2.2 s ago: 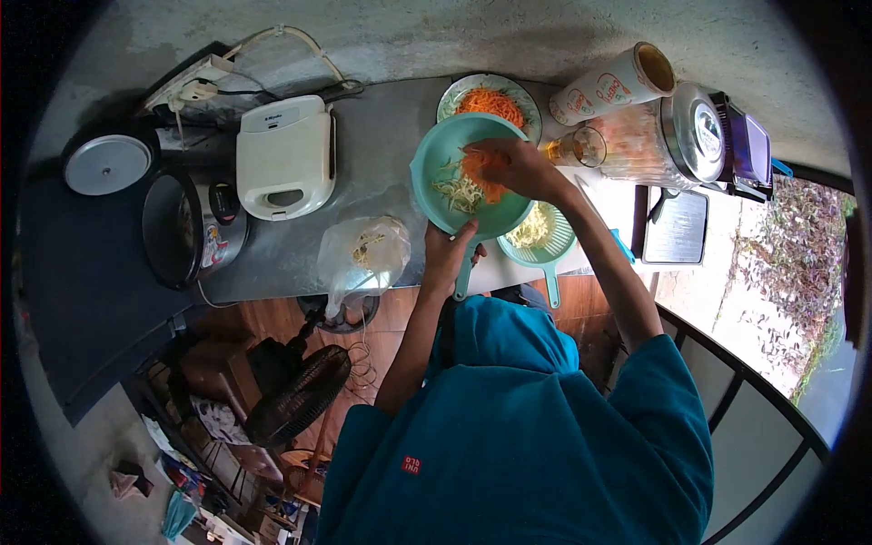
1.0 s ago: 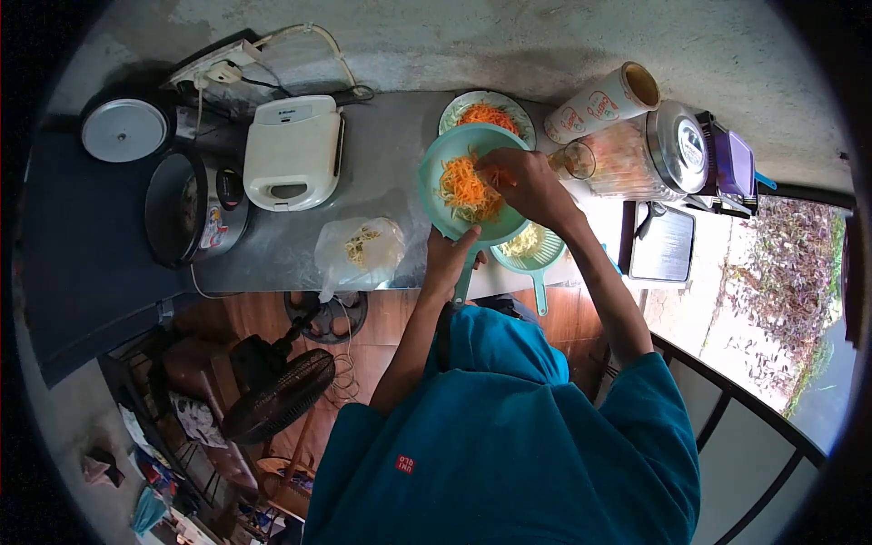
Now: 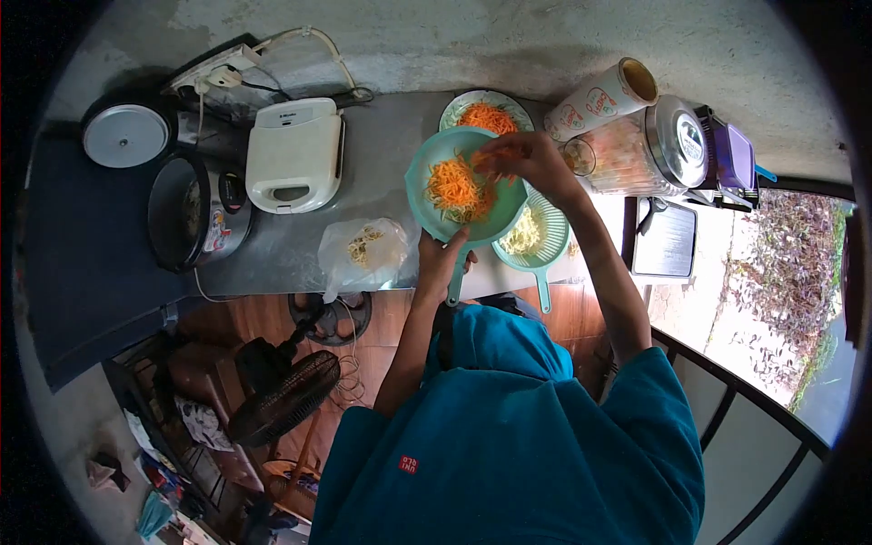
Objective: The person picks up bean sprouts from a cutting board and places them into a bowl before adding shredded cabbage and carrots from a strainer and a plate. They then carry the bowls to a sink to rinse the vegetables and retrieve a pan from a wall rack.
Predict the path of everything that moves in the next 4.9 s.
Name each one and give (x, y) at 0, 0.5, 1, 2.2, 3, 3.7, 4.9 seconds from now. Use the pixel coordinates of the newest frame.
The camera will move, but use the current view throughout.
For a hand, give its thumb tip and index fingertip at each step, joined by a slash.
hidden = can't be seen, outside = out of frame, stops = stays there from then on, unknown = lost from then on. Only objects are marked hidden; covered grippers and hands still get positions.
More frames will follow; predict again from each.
teal plastic bowl with handle: (467, 187) (455, 184) (449, 186) (448, 233) (500, 227) (570, 286) (553, 267)
teal plastic strainer: (534, 233) (534, 233) (534, 233) (534, 233) (534, 233) hidden (485, 220)
handful of shredded carrots with bean sprouts: (461, 188) (450, 187) (441, 189) (447, 234) (491, 228) (569, 284) (544, 266)
shredded cabbage: (523, 232) (523, 232) (523, 232) (523, 232) hidden hidden (471, 212)
left hand: (468, 230)/(456, 218) (460, 229)/(447, 218) (452, 230)/(445, 221) (446, 276)/(443, 270) (495, 274)/(468, 247) (525, 305)/(531, 288) (472, 275)/(476, 285)
right hand: (492, 163)/(484, 152) (476, 172)/(463, 160) (472, 179)/(454, 168) (510, 137)/(502, 109) (514, 285)/(488, 293) (576, 337)/(553, 342) (555, 308)/(537, 318)

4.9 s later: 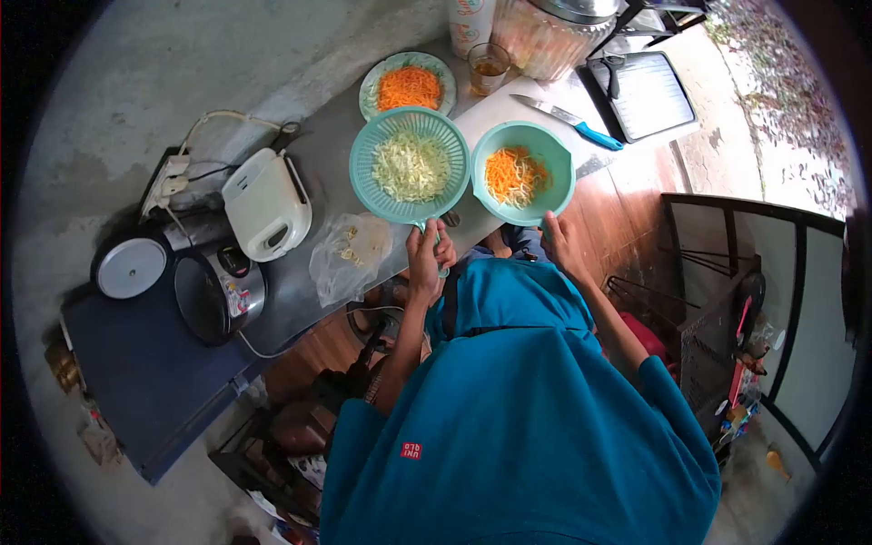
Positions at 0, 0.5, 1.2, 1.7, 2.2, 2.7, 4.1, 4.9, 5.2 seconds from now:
teal plastic bowl with handle: (523, 173) (505, 159) (505, 159) (505, 159) (505, 159) (505, 159) (505, 159) (466, 229) (429, 415)
teal plastic strainer: (409, 165) (392, 174) (394, 199) (394, 201) (391, 196) (391, 202) (459, 229) (509, 509) (533, 534)
handful of shredded carrots with bean sprouts: (515, 177) (498, 162) (498, 162) (498, 162) (498, 162) (498, 162) (498, 162) (473, 246) (437, 422)
shredded cabbage: (410, 166) (397, 174) (404, 188) (411, 192) (407, 190) (411, 192) (454, 229) (507, 497) (529, 523)
left hand: (431, 220)/(444, 227) (429, 230)/(433, 241) (414, 205)/(380, 185) (426, 200)/(402, 178) (406, 196)/(385, 173) (411, 202)/(394, 175) (505, 272)/(521, 260) (539, 486)/(540, 477) (548, 512)/(550, 505)
right hand: (551, 213)/(542, 232) (544, 185)/(561, 170) (447, 216)/(448, 176) (445, 216)/(443, 177) (440, 211)/(438, 174) (440, 213)/(435, 181) (525, 207)/(519, 178) (506, 265)/(497, 250) (466, 421)/(472, 410)

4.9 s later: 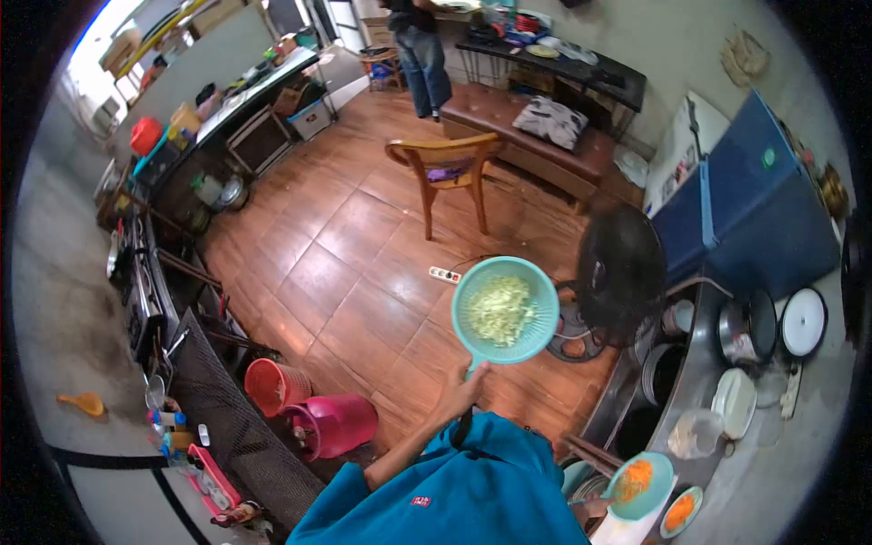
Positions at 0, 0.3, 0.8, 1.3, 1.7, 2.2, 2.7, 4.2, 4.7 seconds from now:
teal plastic bowl with handle: (640, 485) (604, 341) (434, 196) (393, 177) (365, 174) (299, 129) (258, 123) (242, 95) (259, 63)
teal plastic strainer: (505, 309) (402, 251) (327, 184) (392, 114) (397, 103) (347, 57) (334, 59) (321, 34) outside
green leaf-patterned plate: hidden hidden hidden hidden hidden hidden hidden (224, 221) (252, 63)
handful of shredded carrots with bean sprouts: (634, 481) (593, 337) (423, 193) (394, 170) (366, 173) (301, 129) (265, 127) (249, 97) (261, 60)
shredded cabbage: (499, 309) (403, 252) (330, 186) (392, 115) (395, 107) (343, 62) (323, 58) (313, 31) outside
left hand: (486, 363)/(489, 370) (408, 301)/(411, 314) (351, 214)/(350, 220) (367, 144)/(373, 145) (352, 137)/(368, 132) (297, 85)/(326, 77) (264, 81)/(297, 77) (255, 55)/(284, 53) (262, 30)/(286, 25)
right hand: (614, 490)/(618, 489) (591, 373)/(585, 383) (447, 212)/(441, 226) (373, 184)/(370, 214) (351, 275)/(362, 280) (304, 297)/(311, 308) (377, 331)/(384, 342) (233, 297)/(237, 307) (257, 175)/(263, 194)

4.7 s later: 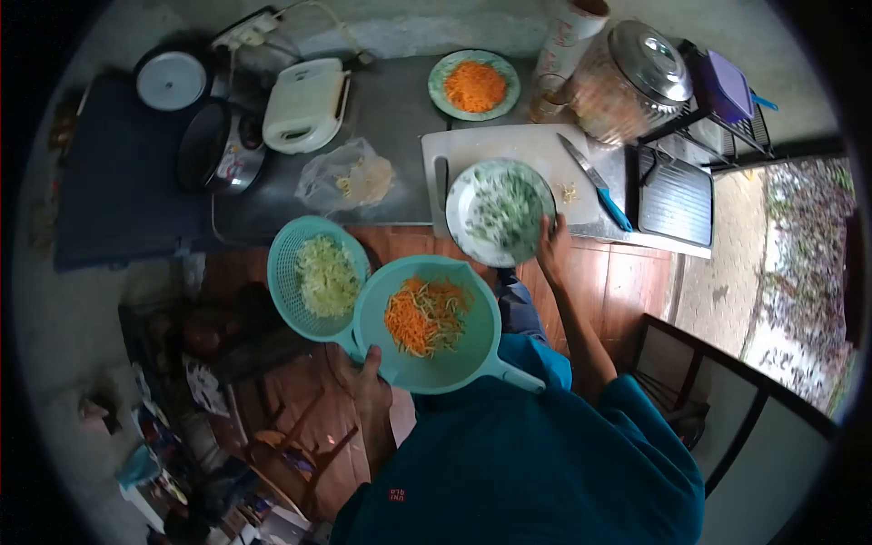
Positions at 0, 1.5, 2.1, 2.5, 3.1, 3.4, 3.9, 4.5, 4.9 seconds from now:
teal plastic bowl with handle: (426, 324) (566, 223) (596, 173) (593, 177) (590, 180) (588, 179) (579, 167) (505, 133) (506, 106)
teal plastic strainer: (317, 278) (459, 172) (442, 178) (444, 179) (484, 169) (488, 178) (452, 171) (490, 169) (485, 152)
green leaf-patterned plate: (500, 211) (468, 198) stops
handful of shredded carrots with bean sprouts: (426, 316) (557, 222) (590, 174) (588, 180) (586, 182) (586, 180) (578, 167) (529, 161) (488, 158)
shredded cabbage: (326, 277) (459, 178) (451, 180) (478, 182) (472, 187) (469, 189) stops
left hand: (376, 350)/(353, 329) (522, 235)/(504, 223) (472, 230)/(463, 229) (469, 232)/(460, 228) (479, 239)/(472, 214) (470, 241)/(468, 221) (480, 234)/(485, 227) (513, 218)/(520, 225) (512, 207)/(519, 217)
right hand: (546, 219)/(551, 217) (613, 259)/(605, 278) (626, 220)/(618, 234) (620, 223)/(611, 237) (616, 226)/(608, 239) (614, 226)/(606, 239) (608, 219)/(602, 232) (565, 181)/(562, 170) (565, 161)/(560, 148)

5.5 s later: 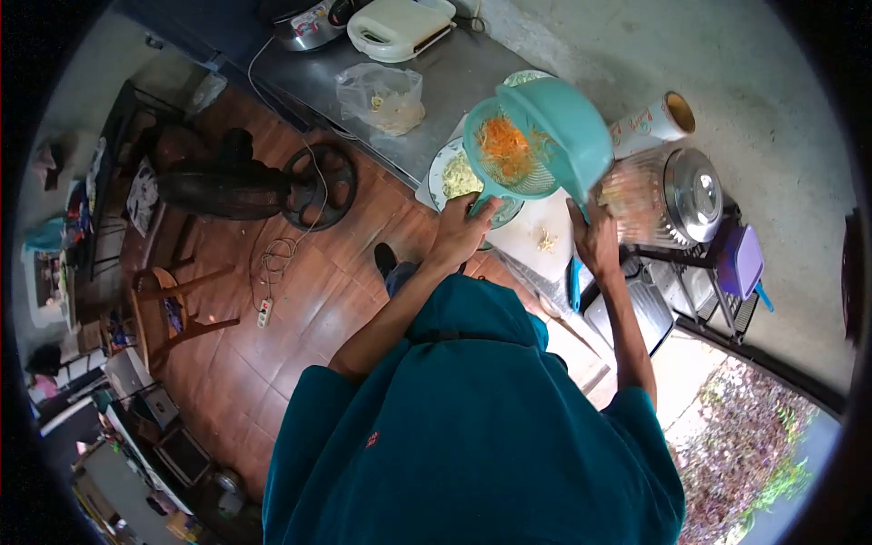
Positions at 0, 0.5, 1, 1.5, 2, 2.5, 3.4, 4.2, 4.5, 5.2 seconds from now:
teal plastic bowl with handle: (561, 132) (558, 135) (593, 129) (576, 117) (620, 99) (560, 77) (450, 29) outside stops
teal plastic strainer: (511, 149) (505, 155) (504, 149) (495, 146) (502, 110) (463, 58) hidden (450, 7) stops
handful of shredded carrots with bean sprouts: (505, 147) (504, 148) (506, 135) (500, 128) (496, 103) (467, 58) hidden hidden (437, 25) (437, 25)
left hand: (498, 201)/(495, 216) (506, 197)/(500, 208) (507, 194)/(502, 202) (508, 193)/(502, 198) (485, 169)/(480, 182) (453, 117)/(451, 126) outside/(419, 7) outside outside outside
right hand: (572, 206)/(579, 194) (582, 201)/(586, 201) (597, 204)/(599, 191) (585, 190)/(588, 194) (601, 175)/(604, 185) (535, 129)/(528, 154) (474, 69)/(478, 99) (438, 45)/(436, 23) (450, 51)/(451, 35) (434, 48)/(438, 32)

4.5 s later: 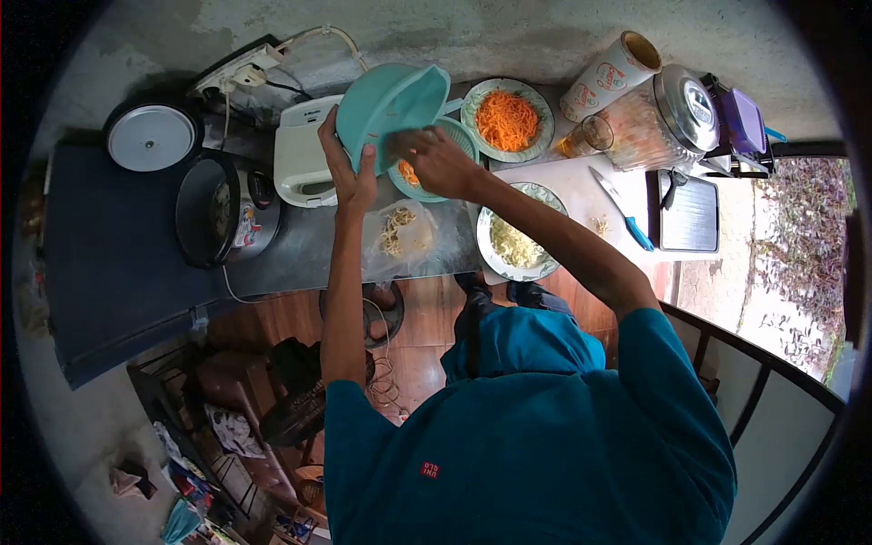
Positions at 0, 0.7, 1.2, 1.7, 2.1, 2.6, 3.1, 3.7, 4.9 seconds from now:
teal plastic bowl with handle: (392, 113) (387, 108) (402, 100) (402, 96) (405, 96) (401, 94) (389, 85) (391, 87) (371, 75)
left hand: (370, 142)/(336, 109) (365, 135)/(329, 101) (382, 128)/(348, 94) (346, 115)/(347, 96) (324, 117)/(341, 107) (359, 105)/(344, 81) (349, 100)/(329, 76) (363, 99)/(333, 69) (305, 90)/(321, 87)
right hand: (417, 163)/(401, 144) (406, 177)/(391, 157) (405, 156)/(384, 134) (402, 115)/(383, 79) (397, 135)/(377, 98) (419, 111)/(407, 69) (429, 145)/(402, 118) (420, 135)/(396, 108) (461, 156)/(451, 146)

